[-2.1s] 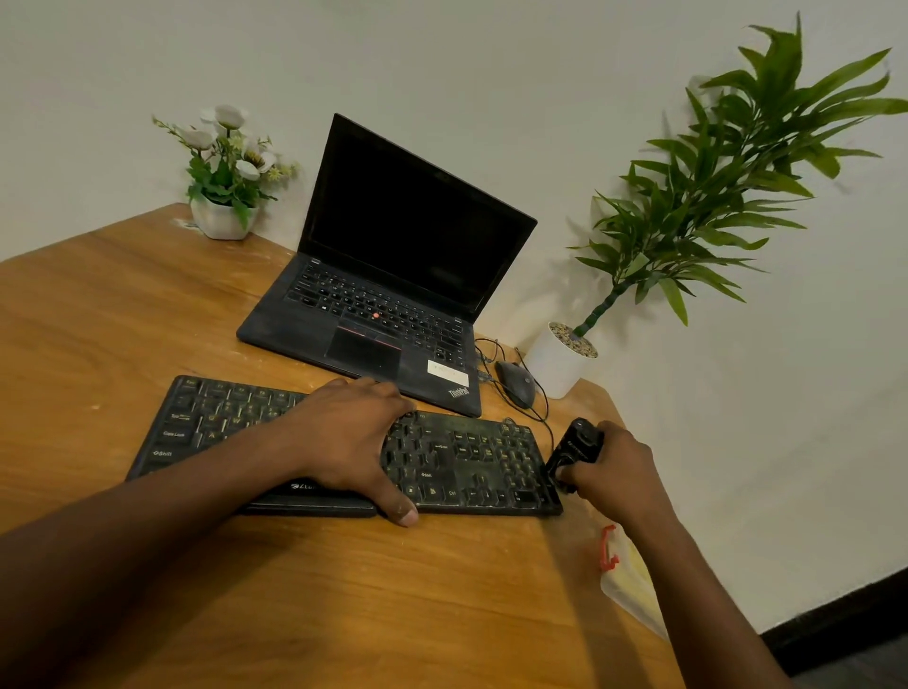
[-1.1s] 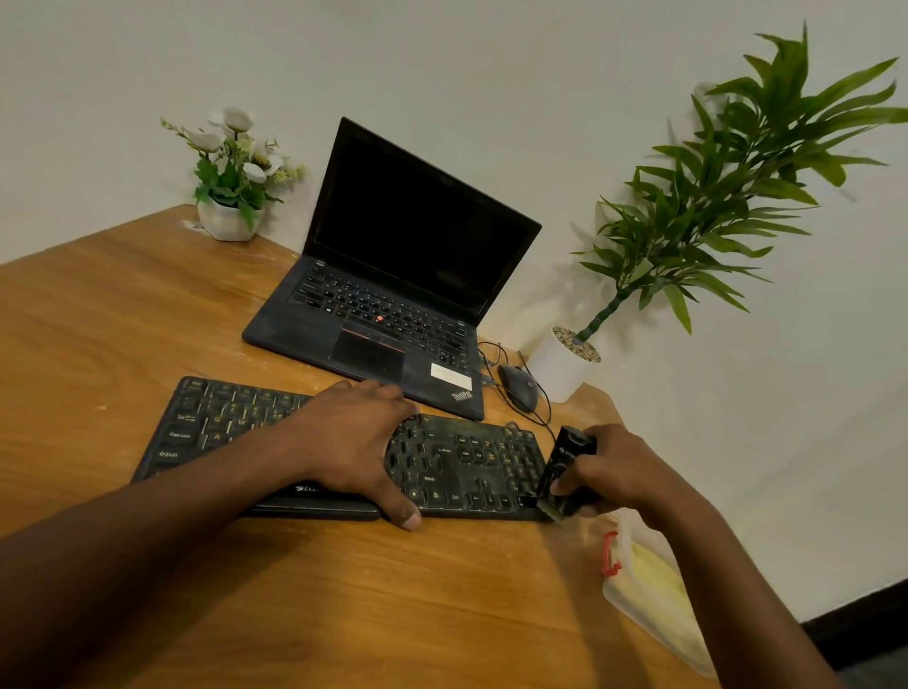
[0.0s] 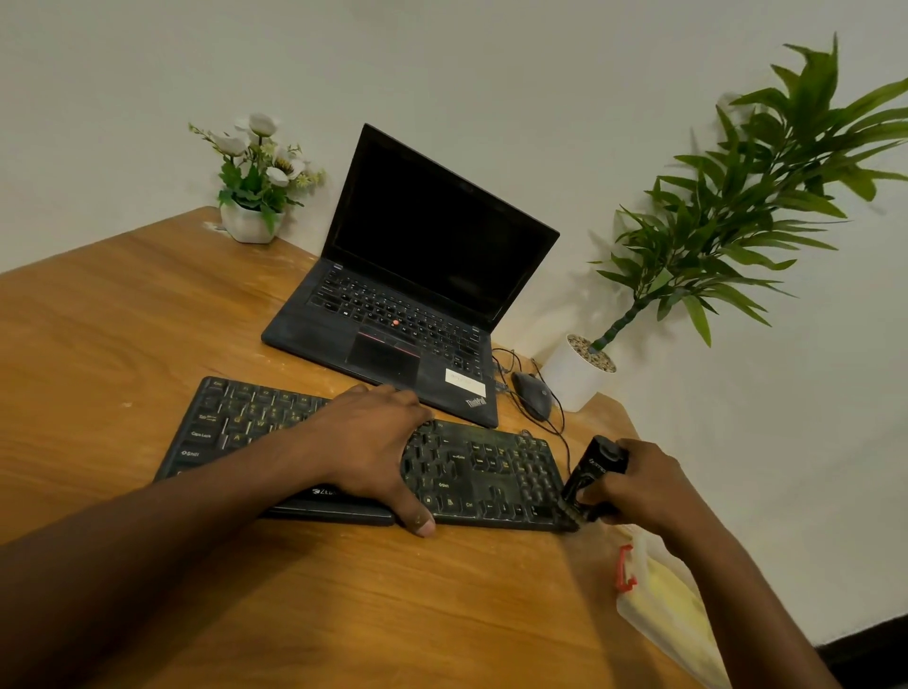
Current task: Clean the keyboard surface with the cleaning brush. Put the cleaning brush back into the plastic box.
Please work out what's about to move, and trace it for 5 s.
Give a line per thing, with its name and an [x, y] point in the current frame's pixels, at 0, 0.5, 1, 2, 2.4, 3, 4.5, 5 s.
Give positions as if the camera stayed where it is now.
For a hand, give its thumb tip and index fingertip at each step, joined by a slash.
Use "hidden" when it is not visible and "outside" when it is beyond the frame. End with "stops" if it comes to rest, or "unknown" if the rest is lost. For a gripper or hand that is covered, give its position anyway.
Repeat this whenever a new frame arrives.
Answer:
black cleaning brush: [590, 476] [547, 417] [520, 419] [297, 421] [383, 480] [567, 635] outside outside
yellow cloth: [681, 608] [681, 608] [681, 608] [681, 608] [681, 608] [681, 608] [681, 608] [660, 591]
left hand: [432, 533]/[436, 420] [432, 530]/[436, 416] [432, 528]/[437, 394] [218, 515]/[228, 381] [211, 508]/[212, 373] [412, 572]/[412, 487] [646, 683]/[637, 607] [648, 678]/[633, 605]
right hand: [585, 497]/[598, 473] [536, 438]/[555, 411] [503, 446]/[533, 389] [270, 460]/[300, 408] [350, 519]/[388, 461] [575, 688]/[579, 613] [704, 667]/[722, 683] [672, 604]/[674, 574]

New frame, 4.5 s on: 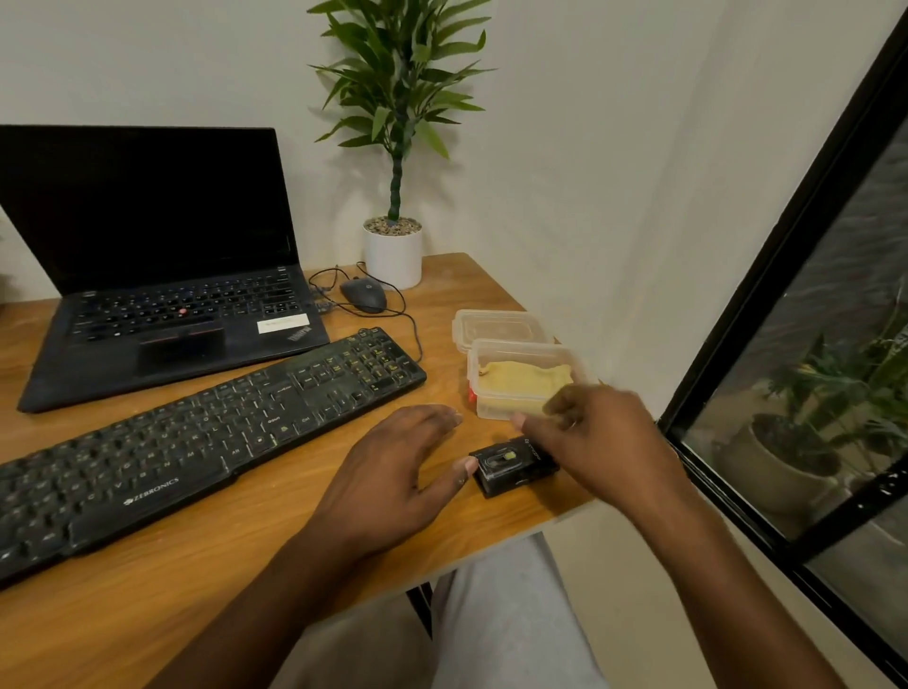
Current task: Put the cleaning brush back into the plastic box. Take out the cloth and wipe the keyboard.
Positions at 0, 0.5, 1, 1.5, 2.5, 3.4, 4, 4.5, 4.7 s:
yellow cloth: [522, 385] [512, 382] [515, 358] [337, 363] [9, 510] [71, 451] [19, 460] [113, 423] [72, 441]
left hand: [471, 457]/[462, 408] [470, 452]/[458, 409] [464, 448]/[455, 405] [245, 482]/[239, 436] outside outside outside outside outside
right hand: [514, 417]/[546, 417] [523, 385]/[522, 363] [513, 363]/[513, 330] [330, 347]/[329, 343] [87, 503]/[20, 517] [113, 455]/[67, 438] [46, 485]/[9, 468] [157, 430]/[122, 421] [106, 449]/[75, 437]

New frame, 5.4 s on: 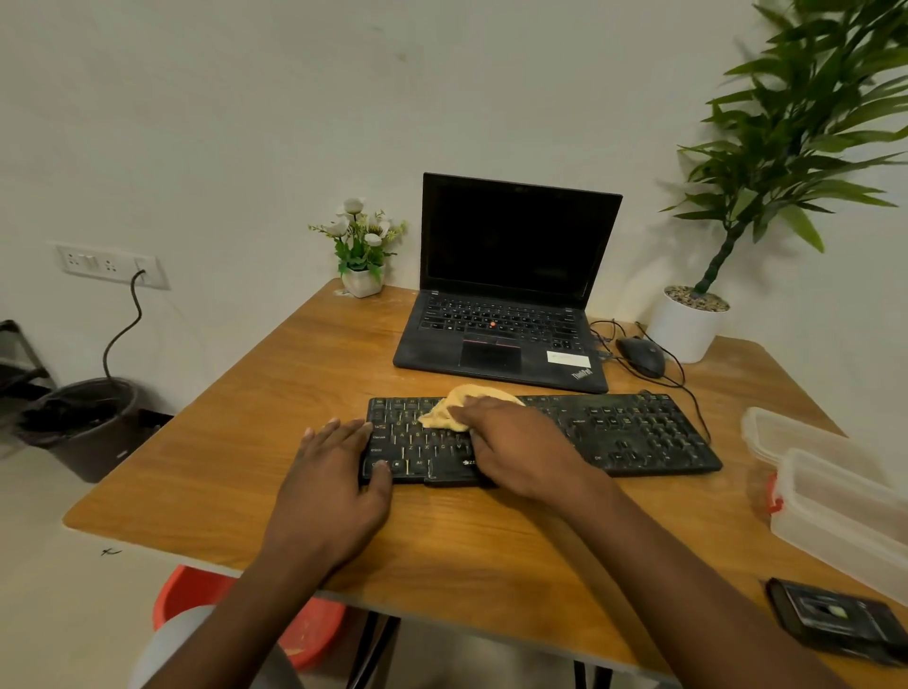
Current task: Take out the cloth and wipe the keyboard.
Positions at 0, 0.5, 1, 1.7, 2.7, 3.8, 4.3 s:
yellow cloth: [465, 406] [512, 415] [512, 444] [556, 414] [569, 400] [586, 412] [614, 425]
left hand: [385, 461]/[369, 421] [384, 461]/[369, 423] [384, 460]/[369, 424] [481, 456]/[468, 411] [475, 456]/[461, 408] stops
right hand: [477, 427]/[452, 399] [533, 437]/[509, 410] [535, 473]/[503, 448] [571, 438]/[550, 408] [582, 401]/[569, 379] [602, 436]/[577, 412] [623, 436]/[606, 408]

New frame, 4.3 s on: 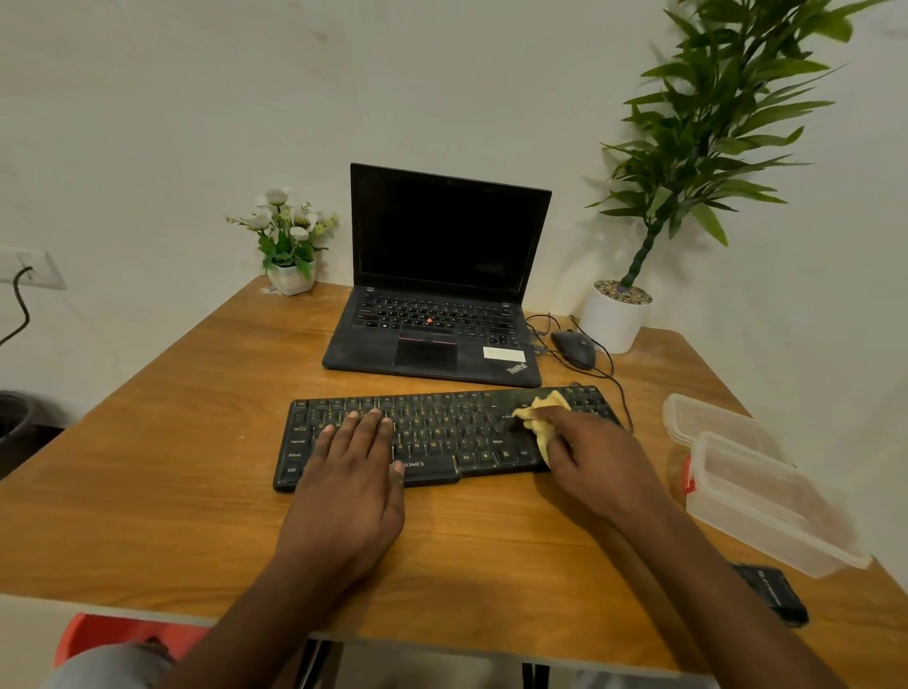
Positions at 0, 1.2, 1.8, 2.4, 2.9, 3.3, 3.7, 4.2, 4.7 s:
yellow cloth: [543, 419] [547, 425] [543, 434] [606, 418] [588, 438] [595, 399] [593, 379] [559, 385] [563, 407]
left hand: [401, 463]/[388, 413] [510, 452]/[498, 404] [512, 455]/[502, 404] [513, 457]/[520, 416] stops
right hand: [552, 430]/[537, 402] [560, 469]/[531, 435] [553, 468]/[526, 440] [604, 454]/[589, 421] [610, 453]/[595, 423] [574, 431]/[569, 410] [604, 392]/[594, 372] [540, 415]/[527, 401] [524, 432]/[545, 398]

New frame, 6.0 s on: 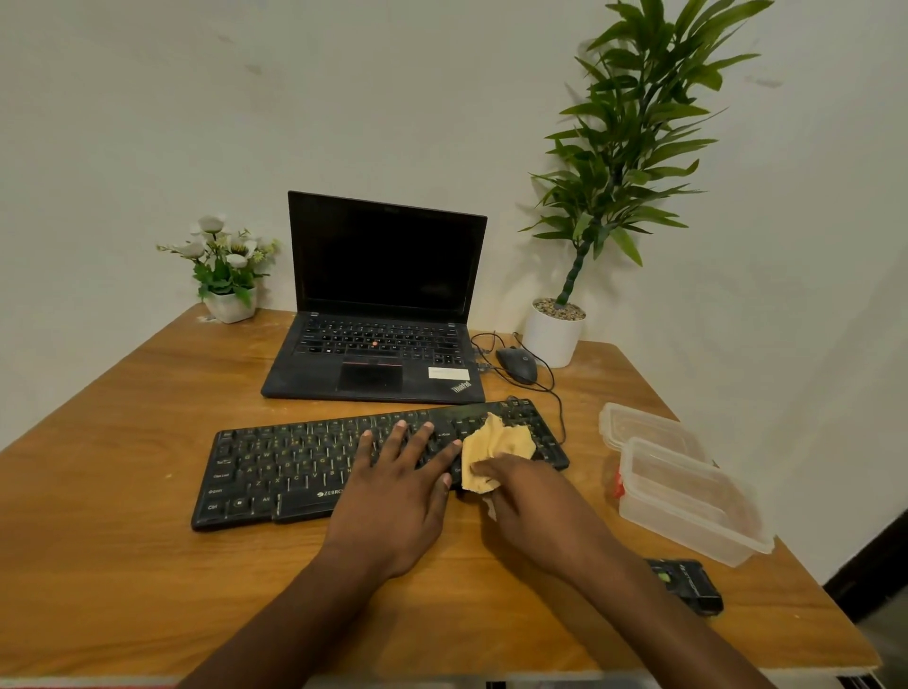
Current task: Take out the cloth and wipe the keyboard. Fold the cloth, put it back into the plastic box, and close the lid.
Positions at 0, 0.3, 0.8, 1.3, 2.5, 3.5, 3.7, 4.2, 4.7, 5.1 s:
yellow cloth: [494, 452] [502, 481] [513, 495] [521, 509] [675, 457] [613, 502] [600, 524] [580, 524] [568, 482] [586, 472]
left hand: [449, 472]/[457, 427] [450, 474]/[456, 427] [442, 473]/[446, 429] [444, 479]/[442, 439] [629, 448]/[614, 482] [594, 429]/[578, 458] [596, 440]/[593, 475] [589, 429]/[595, 465] [558, 376]/[553, 381] [554, 403]/[564, 399]
right hand: [491, 481]/[467, 449] [518, 469]/[498, 451] [521, 460]/[495, 475] [517, 519]/[518, 486] [687, 464]/[669, 436] [661, 442]/[655, 429] [602, 455]/[584, 435] [564, 486]/[570, 460] [641, 432]/[617, 456] [651, 426]/[644, 415]

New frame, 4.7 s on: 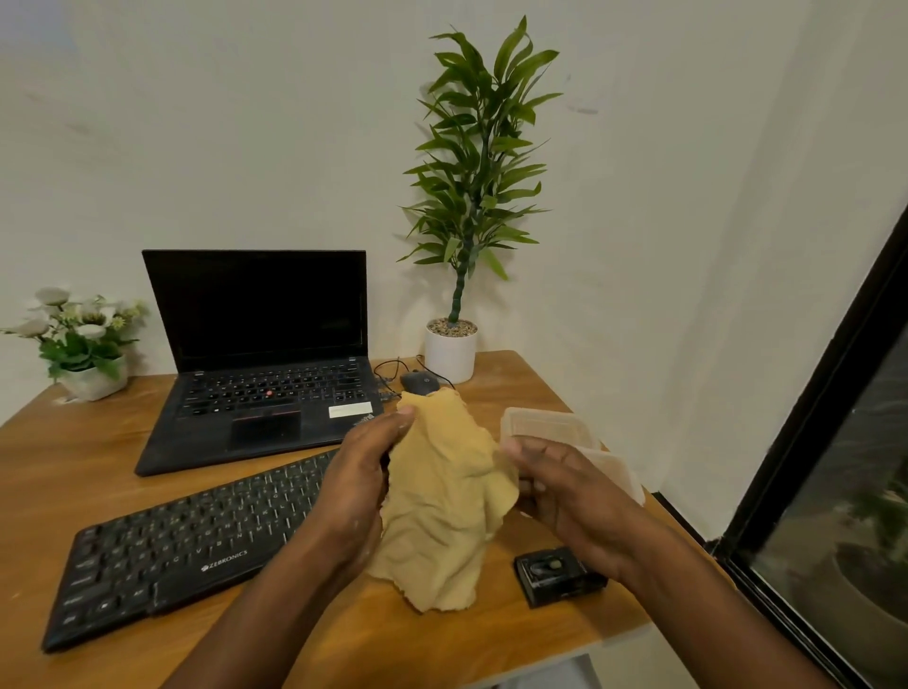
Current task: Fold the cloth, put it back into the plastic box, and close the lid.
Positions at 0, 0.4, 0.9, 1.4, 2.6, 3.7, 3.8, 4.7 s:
yellow cloth: [443, 500] [457, 488] [470, 472] [453, 493] [465, 476] [441, 486] [456, 480] [578, 459]
left hand: [414, 403]/[426, 405] [417, 429]/[428, 422] [454, 408]/[460, 447] [435, 401]/[445, 414] [442, 486]/[451, 508] [431, 444]/[444, 451] [438, 445]/[454, 450] [554, 449]/[540, 448]
right hand: [498, 440]/[485, 465] [507, 432]/[504, 422] [459, 380]/[467, 381] [440, 375]/[445, 429] [493, 388]/[490, 385] [465, 482]/[482, 424] [466, 486]/[465, 467] [600, 462]/[622, 438]

